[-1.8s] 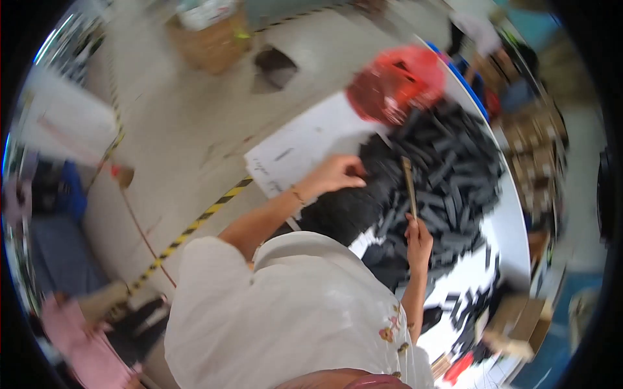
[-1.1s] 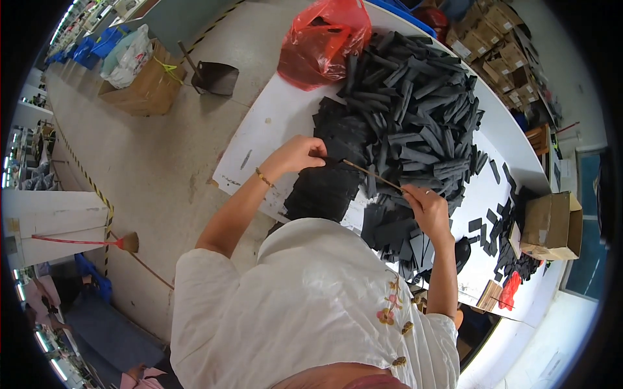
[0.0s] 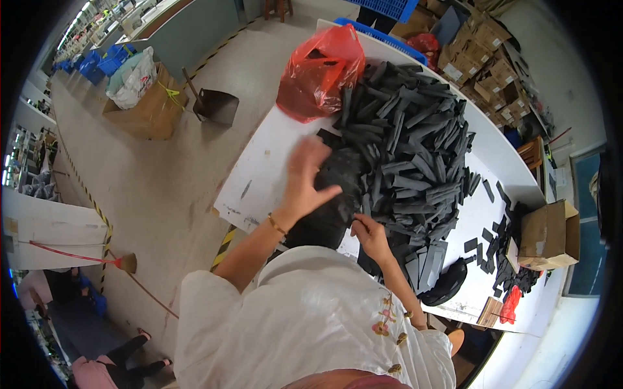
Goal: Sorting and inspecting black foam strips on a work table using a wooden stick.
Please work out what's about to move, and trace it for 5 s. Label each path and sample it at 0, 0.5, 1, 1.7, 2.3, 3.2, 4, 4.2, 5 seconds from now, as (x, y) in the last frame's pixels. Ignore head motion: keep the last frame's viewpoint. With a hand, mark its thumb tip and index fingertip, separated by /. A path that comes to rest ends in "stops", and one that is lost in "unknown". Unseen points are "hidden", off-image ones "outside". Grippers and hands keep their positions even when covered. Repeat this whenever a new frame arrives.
flat wooden stick: (345, 200) (340, 184) (356, 223) (371, 211) (415, 168) (483, 165) (379, 222) (383, 220) (357, 197)
black strip: (344, 198) (338, 185) (348, 187) (349, 192) (380, 205) (436, 171) hidden hidden hidden
black strip: hidden hidden hidden hidden hidden hidden hidden (342, 205) (360, 201)
left hand: (337, 190)/(331, 156) (336, 174)/(341, 176) (347, 165)/(355, 170) (349, 168)/(353, 175) (384, 191)/(383, 195) (355, 220)/(354, 225) (338, 217)/(338, 213) (339, 205)/(336, 203) (362, 208)/(371, 190)
right hand: (354, 225)/(352, 218) (350, 215)/(347, 211) (368, 254)/(367, 255) (366, 229)/(377, 222) (391, 195)/(399, 195) (462, 171)/(461, 169) (389, 245)/(392, 241) (400, 243)/(402, 238) (368, 227)/(369, 217)

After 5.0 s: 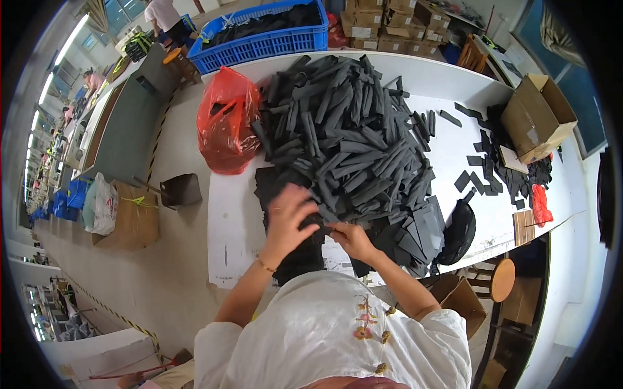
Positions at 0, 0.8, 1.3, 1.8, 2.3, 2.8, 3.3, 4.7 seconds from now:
flat wooden stick: (308, 216) (305, 200) (316, 239) (316, 217) (367, 159) (386, 95) (347, 223) (349, 193)
black strip: (311, 218) (302, 199) (293, 213) (301, 202) (351, 208) hidden hidden hidden
left hand: (312, 225)/(308, 207) (306, 207)/(311, 205) (290, 193)/(291, 200) (289, 184)/(298, 188) (344, 219)/(341, 232) (294, 253)/(292, 254) (302, 232)/(294, 224) (288, 202)/(283, 199)
right hand: (333, 236)/(329, 226) (323, 230)/(323, 223) (338, 263)/(340, 261) (329, 238)/(334, 228) (367, 188)/(367, 189) (382, 122)/(389, 118) (374, 235)/(375, 231) (388, 194)/(385, 187)

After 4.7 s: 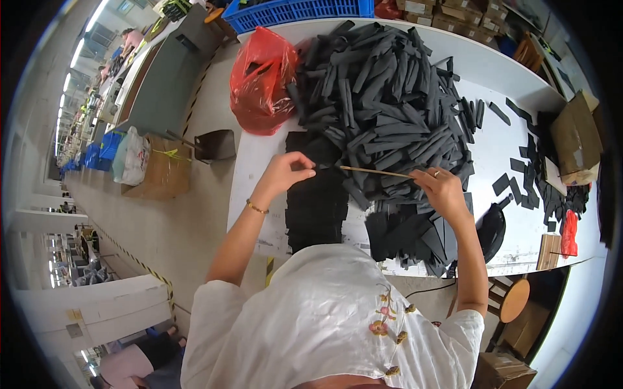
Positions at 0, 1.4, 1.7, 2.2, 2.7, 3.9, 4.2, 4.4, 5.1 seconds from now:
flat wooden stick: (378, 172) (342, 211) (339, 203) (343, 219) (362, 202) (347, 135) (375, 120) (362, 192) (349, 199)
black strip: (326, 166) (315, 182) (325, 184) (317, 172) (296, 148) (337, 189) hidden hidden hidden
black strip: hidden hidden hidden hidden hidden hidden hidden (324, 195) (349, 195)
left hand: (311, 172)/(307, 168) (313, 159)/(325, 164) (320, 163)/(333, 167) (270, 155)/(293, 161) (288, 138)/(295, 143) (291, 155)/(303, 166) (325, 199)/(320, 195) (327, 194)/(325, 191) (338, 197)/(338, 193)
right hand: (419, 182)/(417, 173) (358, 240)/(361, 240) (350, 229)/(353, 229) (364, 240)/(368, 244) (362, 238)/(368, 233) (345, 180)/(355, 179) (393, 155)/(397, 152) (392, 204)/(394, 200) (374, 211)/(374, 204)

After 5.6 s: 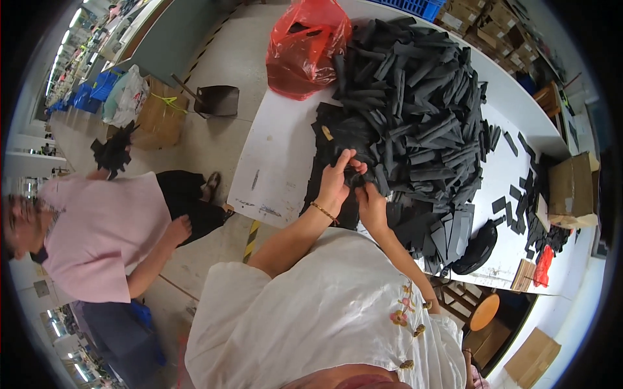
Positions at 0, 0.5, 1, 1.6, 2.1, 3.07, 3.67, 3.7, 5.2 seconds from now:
flat wooden stick: (346, 161) (377, 203) (386, 139) (489, 111) (439, 105) (394, 180) (385, 197) (385, 198) (403, 146)
black strip: (346, 160) (334, 148) (380, 185) (425, 150) (394, 171) hidden hidden hidden hidden
black strip: hidden hidden hidden hidden hidden (346, 195) (349, 186) (349, 186) (374, 172)
left hand: (348, 149)/(353, 153) (321, 120)/(333, 125) (385, 182)/(385, 188) (390, 197)/(387, 213) (403, 152)/(403, 151) (344, 196)/(341, 193) (340, 185)/(340, 182) (340, 184)/(340, 182) (346, 142)/(353, 147)
right hand: (359, 190)/(362, 192) (385, 233)/(391, 231) (386, 169)/(387, 173) (457, 123)/(450, 126) (426, 140)/(420, 140) (420, 198)/(420, 192) (415, 211)/(413, 204) (414, 211)/(413, 203) (378, 176)/(377, 177)

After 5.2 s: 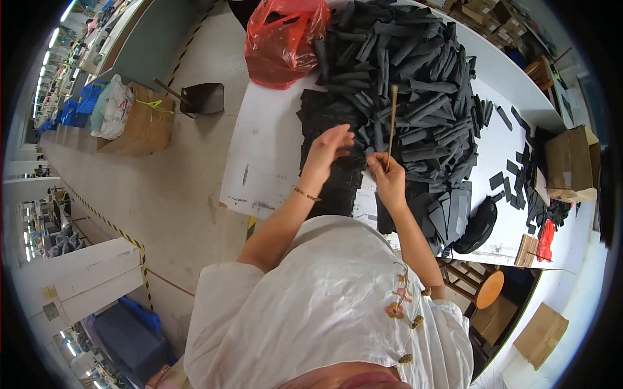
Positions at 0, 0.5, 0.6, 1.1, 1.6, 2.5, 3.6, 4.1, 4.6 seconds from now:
flat wooden stick: (392, 126) (444, 99) (478, 92) (424, 106) (436, 112) (410, 139) (328, 161) (338, 147) (354, 178)
black strip: (364, 156) (398, 158) (412, 123) (379, 151) (383, 150) hidden hidden hidden hidden
black strip: hidden hidden hidden hidden hidden hidden (331, 167) (337, 149) (333, 145)
left hand: (332, 127)/(340, 132) (382, 190)/(378, 203) (378, 213)/(372, 223) (380, 135)/(380, 136) (385, 161)/(385, 175) (340, 168)/(338, 166) (329, 152)/(336, 147) (341, 147)/(346, 147) (330, 127)/(338, 127)
right hand: (369, 160)/(368, 161) (426, 118)/(422, 123) (448, 110)/(438, 117) (392, 138)/(392, 139) (394, 130)/(394, 135) (427, 171)/(424, 164) (351, 187)/(347, 173) (351, 179)/(351, 169) (372, 207)/(371, 210)

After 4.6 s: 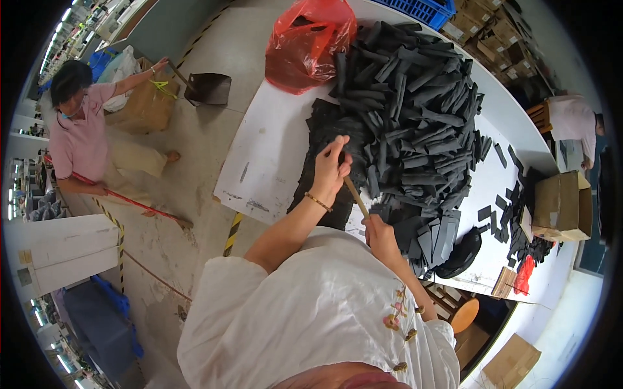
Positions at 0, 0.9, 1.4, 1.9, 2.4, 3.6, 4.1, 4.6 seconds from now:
flat wooden stick: (354, 193) (350, 191) (358, 170) (354, 195) (359, 158) (383, 148) (411, 111) (469, 121)
black strip: (341, 158) (331, 154) (356, 158) (344, 151) (360, 156) (321, 138) (376, 162) hidden
left hand: (341, 140)/(348, 141) (340, 140)/(342, 142) (361, 147)/(370, 153) (349, 138)/(357, 140) (369, 156)/(376, 161) (305, 120)/(319, 125) (370, 178)/(365, 193) (342, 199)/(341, 196)
right hand: (367, 222)/(366, 225) (361, 218)/(360, 224) (359, 197)/(355, 206) (364, 225)/(359, 235) (362, 192)/(356, 197) (358, 181)/(365, 170) (389, 144)/(388, 150) (463, 147)/(460, 148)

